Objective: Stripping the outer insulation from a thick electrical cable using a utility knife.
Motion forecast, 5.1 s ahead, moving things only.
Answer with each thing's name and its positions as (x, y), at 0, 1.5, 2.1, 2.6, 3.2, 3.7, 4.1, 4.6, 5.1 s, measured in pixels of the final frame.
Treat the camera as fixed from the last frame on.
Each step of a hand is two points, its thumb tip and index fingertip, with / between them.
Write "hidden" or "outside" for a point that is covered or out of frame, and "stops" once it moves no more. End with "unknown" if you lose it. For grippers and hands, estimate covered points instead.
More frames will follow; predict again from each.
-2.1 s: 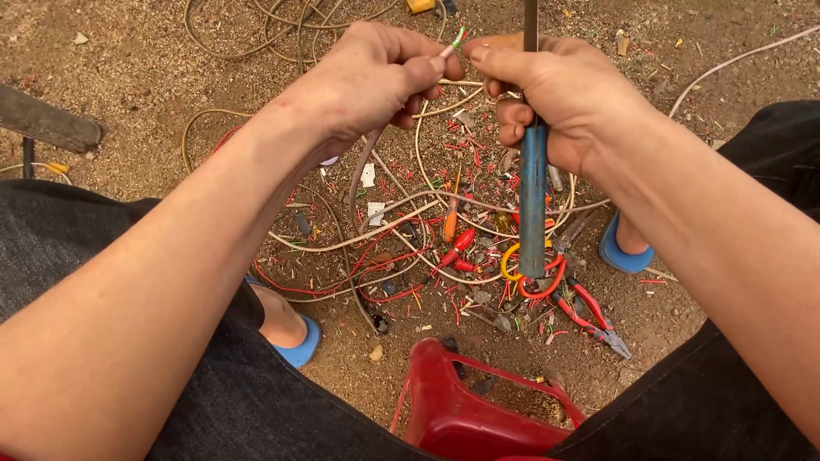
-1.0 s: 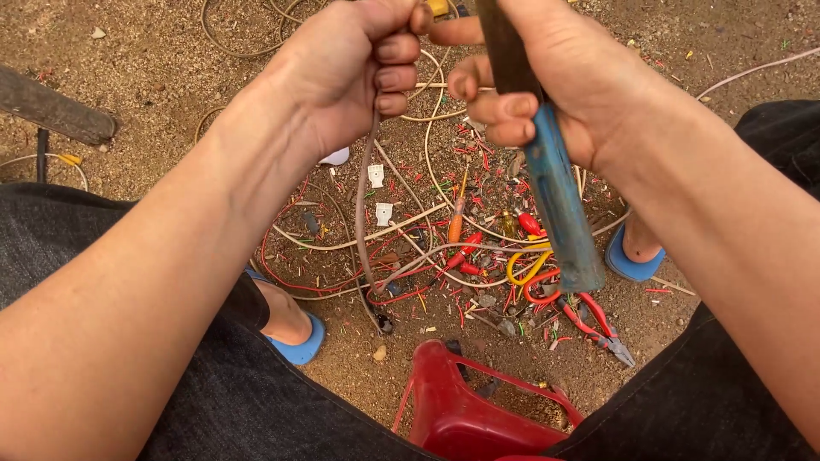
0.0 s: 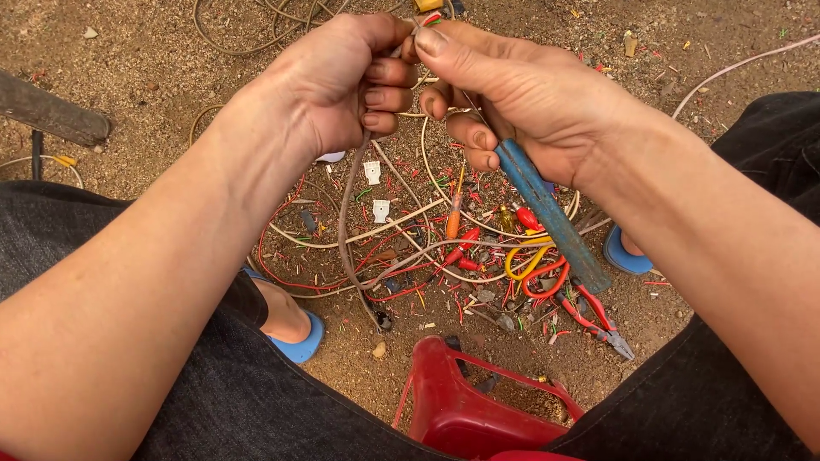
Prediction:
knife with blue handle: (507, 147) (500, 152) (510, 130) (508, 130) (521, 112) (533, 120) (511, 138) (502, 149) (500, 165)
thick pinkish-grey electrical cable: (345, 205) (370, 209) (358, 211) (360, 211) (374, 206) (349, 205) (342, 204) (341, 204) (344, 211)
left hand: (413, 41)/(392, 51) (430, 45)/(405, 66) (411, 3)/(423, 38) (438, 9)/(447, 58) (436, 1)/(454, 35) (421, 22)/(449, 22) (419, 31)/(448, 35) (418, 46)/(438, 62) (415, 38)/(419, 77)
right hand: (422, 45)/(428, 61) (421, 42)/(444, 62) (440, 18)/(433, 34) (456, 25)/(468, 37) outside/(445, 32) outside/(435, 20) (431, 52)/(414, 19) (421, 63)/(427, 60) (426, 88)/(435, 84)

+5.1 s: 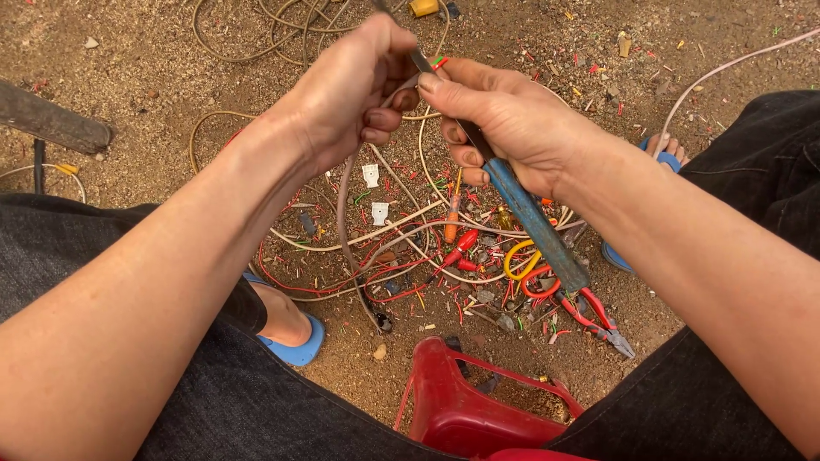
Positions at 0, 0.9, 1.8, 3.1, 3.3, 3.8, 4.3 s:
knife with blue handle: (493, 164) (494, 193) (485, 194) (489, 191) (488, 191) (520, 152) (494, 199)
thick pinkish-grey electrical cable: (341, 211) (353, 231) (356, 230) (337, 226) stops
left hand: (407, 42)/(412, 79) (433, 104)/(438, 138) (434, 91)/(437, 135) (438, 89)/(406, 129) (440, 87)/(413, 130) (433, 107)/(446, 128) (417, 113)/(427, 137)
right hand: (419, 90)/(428, 86) (422, 124)/(432, 127) (425, 122)/(429, 112) (422, 123)/(426, 84) (425, 125)/(422, 95) (496, 65)/(473, 91) (426, 127)/(430, 105)

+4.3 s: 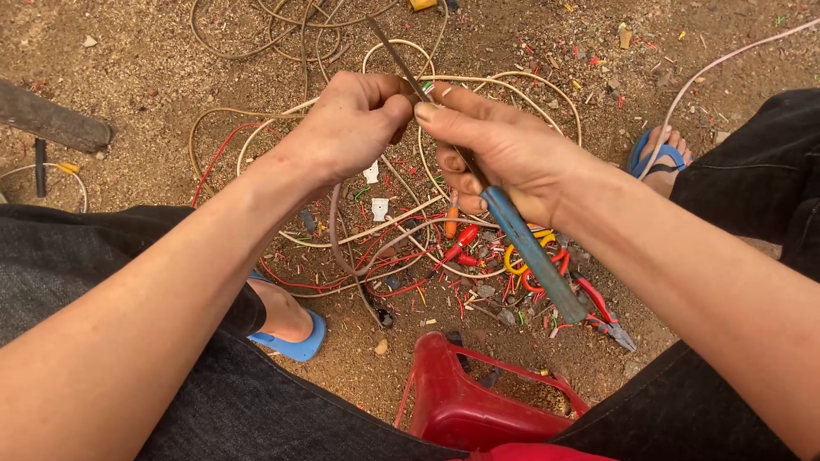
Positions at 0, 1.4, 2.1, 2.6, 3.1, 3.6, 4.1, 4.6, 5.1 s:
knife with blue handle: (488, 191) (493, 192) (524, 153) (492, 193) (496, 193) (512, 174) (495, 192) stops
thick pinkish-grey electrical cable: (333, 224) (349, 220) (343, 224) (344, 228) stops
left hand: (410, 106)/(420, 129) (430, 91)/(417, 135) (427, 103)/(440, 126) (413, 116)/(438, 130) (417, 119)/(420, 145) (415, 117)/(423, 148) (417, 114)/(425, 136) (411, 124)/(423, 140) (411, 113)/(429, 126)
right hand: (418, 118)/(423, 97) (422, 122)/(421, 86) (458, 61)/(461, 80) (419, 126)/(426, 77) (421, 122)/(418, 83) (438, 101)/(439, 84) (418, 128)/(415, 84) (424, 128)/(419, 92) (415, 128)/(422, 74)

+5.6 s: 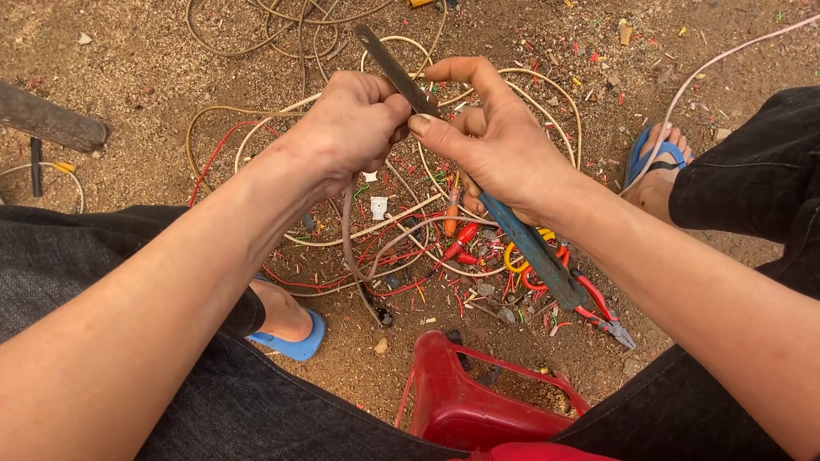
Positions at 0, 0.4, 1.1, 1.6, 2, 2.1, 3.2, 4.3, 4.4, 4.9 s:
knife with blue handle: (484, 196) (487, 200) (483, 200) (528, 193) (517, 167) (516, 168) (508, 158) (498, 158) (499, 159) (492, 158)
thick pinkish-grey electrical cable: (346, 230) (343, 233) (343, 235) (339, 240) (347, 238) (347, 238) (349, 234) (355, 240) (354, 239) (371, 233)
left hand: (411, 103)/(424, 121) (411, 113)/(425, 131) (403, 131)/(423, 148) (397, 141)/(416, 148) (433, 141)/(452, 152) (435, 141)/(455, 152) (431, 124)/(442, 137) (433, 123)/(432, 114) stops
right hand: (414, 127)/(425, 82) (415, 127)/(415, 108) (426, 127)/(435, 117) (486, 123)/(490, 134) (453, 118)/(478, 80) (452, 118)/(474, 75) (450, 117)/(457, 75) (449, 106)/(453, 69) (443, 103)/(452, 72) (442, 111)/(448, 68)

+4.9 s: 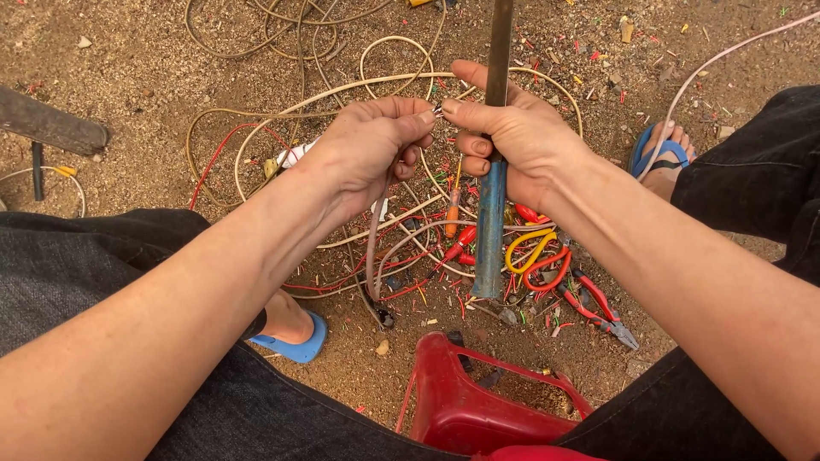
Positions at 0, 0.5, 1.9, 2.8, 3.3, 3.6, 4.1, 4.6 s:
knife with blue handle: (495, 156) (492, 157) (516, 177) (509, 173) (501, 176) (507, 171) (486, 184) (511, 193)
left hand: (430, 124)/(433, 116) (432, 124)/(434, 115) (435, 122)/(435, 117) (436, 131)/(437, 123) (435, 129)/(439, 123) (431, 115)/(446, 129) (409, 131)/(418, 144) (407, 128)/(437, 151)
right hand: (443, 109)/(449, 66) (445, 110)/(452, 74) (464, 119)/(464, 54) (462, 128)/(468, 49) (457, 133)/(479, 69) (453, 106)/(476, 81) (434, 121)/(435, 131) (469, 105)/(428, 162)

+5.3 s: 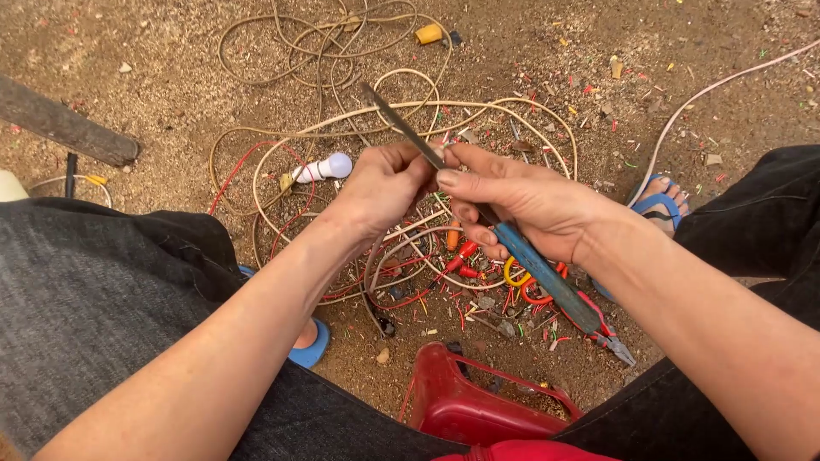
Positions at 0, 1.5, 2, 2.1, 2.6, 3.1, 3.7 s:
knife with blue handle: (497, 225) (486, 228) (486, 229) (487, 231) (483, 231) (485, 224) (466, 245)
left hand: (436, 154)/(447, 166) (419, 169)/(440, 180) (420, 175)/(441, 188) (418, 175)/(441, 189) (422, 174)/(441, 191) (433, 140)/(422, 187) (420, 178)/(409, 225)
right hand: (439, 176)/(431, 161) (437, 179)/(436, 164) (433, 179)/(430, 170) (433, 181)/(430, 171) (432, 179)/(433, 178) (438, 170)/(424, 172) (420, 199)/(417, 212)

